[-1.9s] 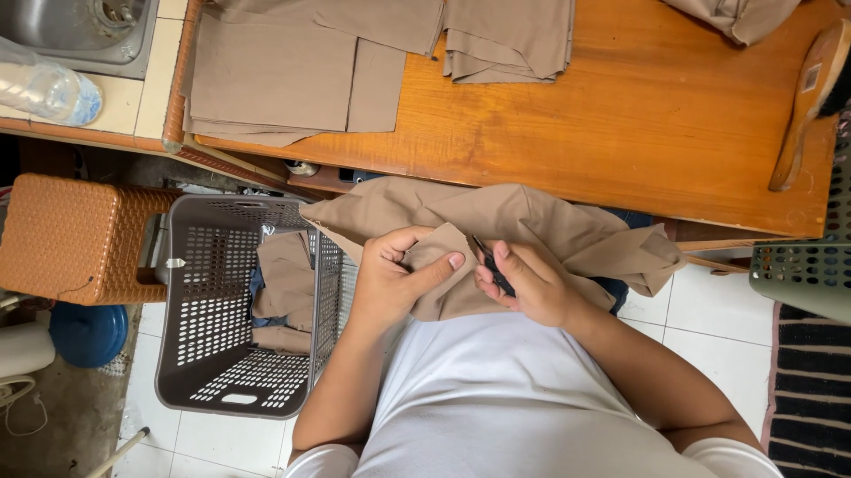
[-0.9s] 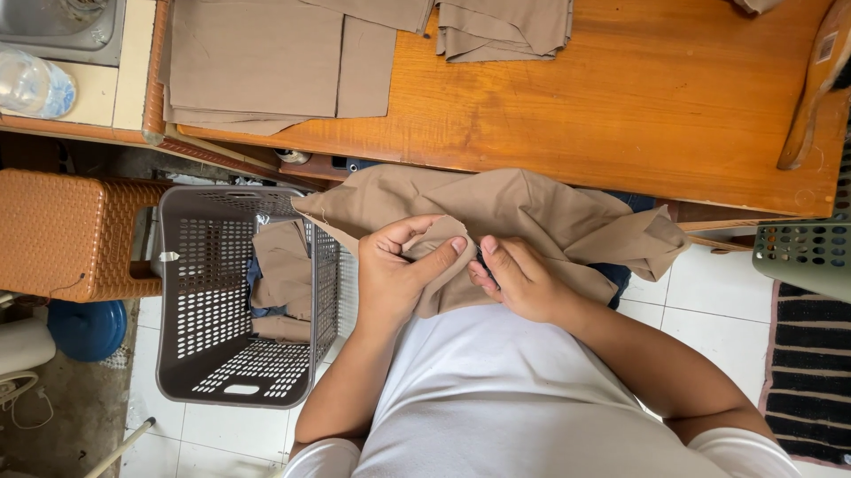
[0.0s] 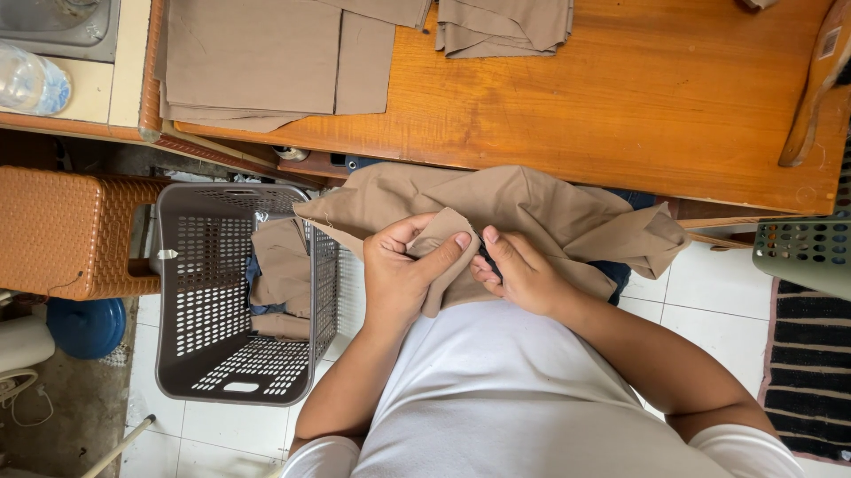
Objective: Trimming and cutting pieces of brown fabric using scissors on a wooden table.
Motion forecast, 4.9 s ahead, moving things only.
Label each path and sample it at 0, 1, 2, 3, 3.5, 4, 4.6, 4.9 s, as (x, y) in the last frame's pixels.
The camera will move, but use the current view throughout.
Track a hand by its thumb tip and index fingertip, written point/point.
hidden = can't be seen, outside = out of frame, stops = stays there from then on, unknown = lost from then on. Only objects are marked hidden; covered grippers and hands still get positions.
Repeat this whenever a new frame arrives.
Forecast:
left hand: (468, 235)/(453, 215) (479, 240)/(461, 219) (485, 242)/(470, 223) (485, 243)/(469, 225) (476, 240)/(463, 221) (477, 247)/(469, 225) (479, 251)/(469, 225) (483, 254)/(472, 227)

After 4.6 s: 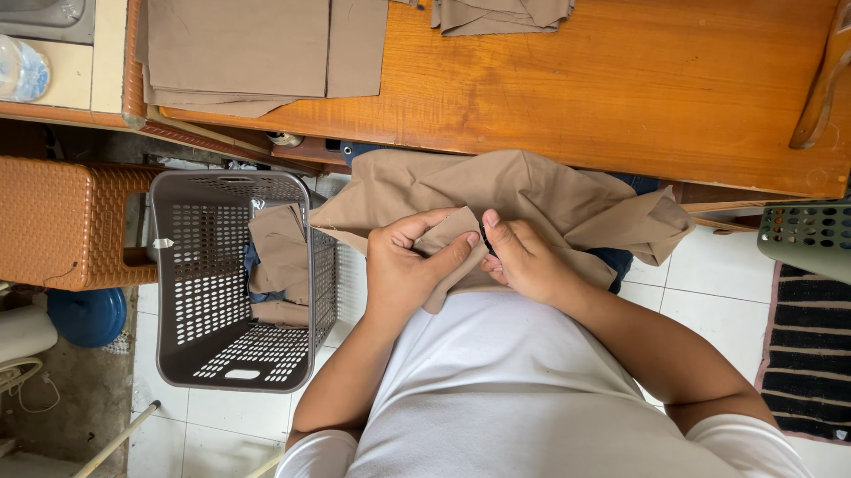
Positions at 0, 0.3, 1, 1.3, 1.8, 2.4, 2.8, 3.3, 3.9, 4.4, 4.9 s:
large brown fabric piece: (492, 189) (493, 189) (494, 188) (494, 187) (495, 188) (495, 188) (495, 182) (501, 189) (487, 190) (540, 181) (509, 242)
black thread snips: (487, 239) (490, 240) (491, 240) (491, 239) (489, 238) (491, 239) (494, 232) (508, 235) (550, 211) (625, 244) (583, 309)
left hand: (475, 241)/(465, 213) (480, 244)/(468, 216) (485, 245)/(473, 214) (486, 245)/(474, 212) (486, 243)/(474, 212) (486, 244)/(474, 213) (479, 238)/(468, 210) (440, 214)/(438, 214) (485, 245)/(513, 222) (506, 248)/(542, 196) (589, 233)/(581, 179)
right hand: (487, 208)/(495, 264) (490, 208)/(496, 259) (491, 207)/(493, 258) (492, 205)/(488, 253) (489, 206)/(485, 257) (490, 207)/(483, 253) (496, 196)/(487, 246) (468, 247)/(475, 229) (532, 199)/(513, 168) (581, 238)/(597, 186) (551, 320)/(571, 307)

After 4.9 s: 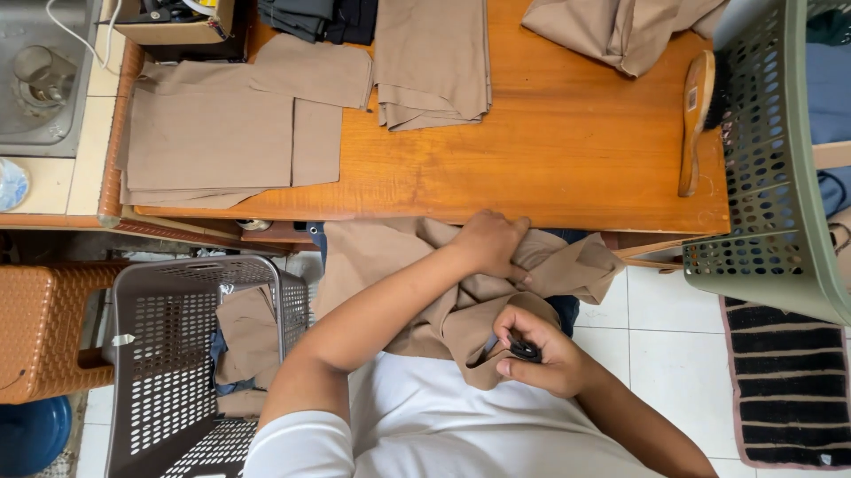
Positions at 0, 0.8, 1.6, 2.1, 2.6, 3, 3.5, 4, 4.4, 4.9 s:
large brown fabric piece: (459, 299) (392, 142) (385, 164) (384, 182) (392, 182) (391, 183) (386, 187) (382, 199) stops
black thread snips: (523, 349) (517, 267) (522, 276) (527, 301) (529, 314) (522, 319) (518, 320) (510, 322) stops
left hand: (530, 284)/(516, 239) (416, 175)/(415, 181) (438, 241)/(437, 207) (487, 315)/(444, 233) (493, 290)/(482, 258) (506, 305)/(497, 282) (487, 289)/(460, 265) (483, 295)/(450, 254) (477, 293)/(445, 261) (480, 295)/(451, 262)
right hand: (497, 363)/(512, 349) (495, 258)/(498, 249) (491, 279)/(492, 256) (494, 309)/(493, 295) (553, 290)/(508, 318) (530, 296)/(502, 336) (515, 292)/(506, 335) (506, 295)/(509, 341) stops

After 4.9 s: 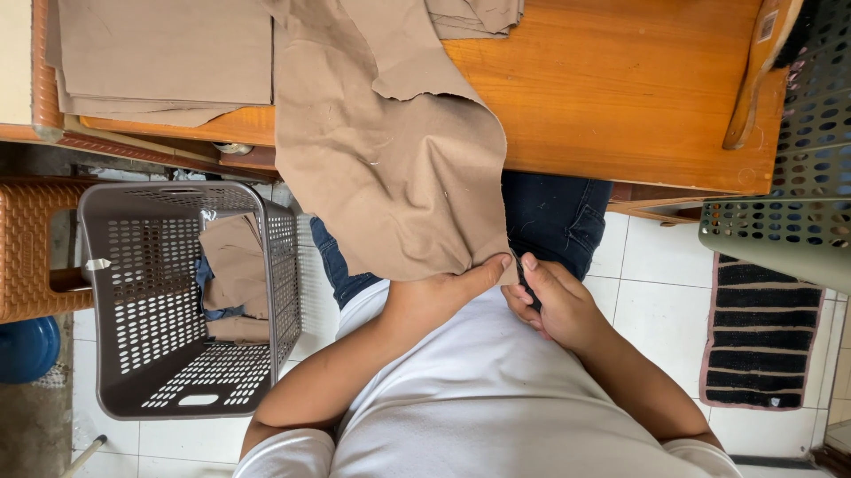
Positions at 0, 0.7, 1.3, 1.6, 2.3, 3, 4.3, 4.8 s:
left hand: (501, 256)/(469, 214) (512, 259)/(476, 222) (514, 245)/(468, 214) (514, 244)/(470, 215) (513, 251)/(473, 218) (519, 257)/(485, 223) (514, 245)/(465, 208) (515, 237)/(474, 205)
right hand: (526, 250)/(527, 306) (533, 246)/(526, 298) (533, 245)/(525, 297) (531, 246)/(526, 297) (537, 243)/(524, 294) (540, 240)/(517, 288) (539, 241)/(528, 293) (538, 240)/(527, 293)

